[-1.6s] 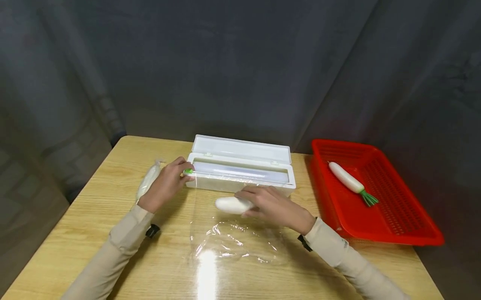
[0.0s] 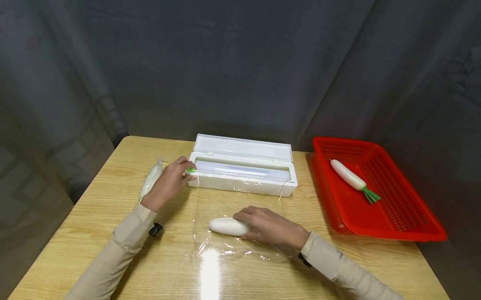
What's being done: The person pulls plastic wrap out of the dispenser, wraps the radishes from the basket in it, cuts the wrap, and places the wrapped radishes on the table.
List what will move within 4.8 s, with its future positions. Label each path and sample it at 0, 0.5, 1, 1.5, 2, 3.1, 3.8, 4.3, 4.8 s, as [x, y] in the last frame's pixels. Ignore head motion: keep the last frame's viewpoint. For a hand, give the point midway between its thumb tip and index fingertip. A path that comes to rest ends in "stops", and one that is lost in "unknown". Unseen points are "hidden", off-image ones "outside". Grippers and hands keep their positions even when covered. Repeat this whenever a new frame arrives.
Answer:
clear plastic wrap sheet: [238, 224] [238, 224] [238, 224] [238, 224] [239, 221] [241, 220] [241, 214] stops
left hand: [196, 175] [196, 174] [201, 179] [212, 231] [207, 263] [200, 260] [199, 225] [198, 218] [196, 208]
right hand: [241, 230] [241, 232] [248, 229] [261, 242] [274, 258] [291, 251] [291, 227] [284, 220] [283, 210]

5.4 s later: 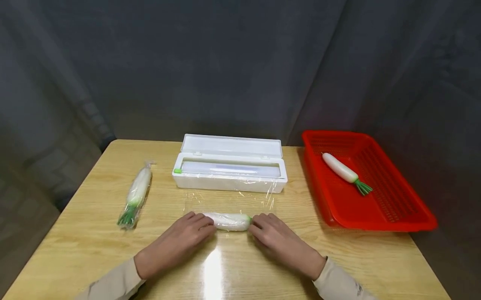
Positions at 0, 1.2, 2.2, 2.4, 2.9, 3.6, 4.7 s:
clear plastic wrap sheet: [229, 212] [228, 207] [229, 204] [230, 203] stops
white radish with green stalks: [232, 222] [232, 213] [234, 210] [234, 209] [234, 206] stops
left hand: [212, 234] [211, 214] [217, 213] [222, 213] [221, 209] [209, 205] [210, 207]
right hand: [254, 236] [254, 216] [257, 216] [257, 215] [248, 209] [246, 205] [257, 210]

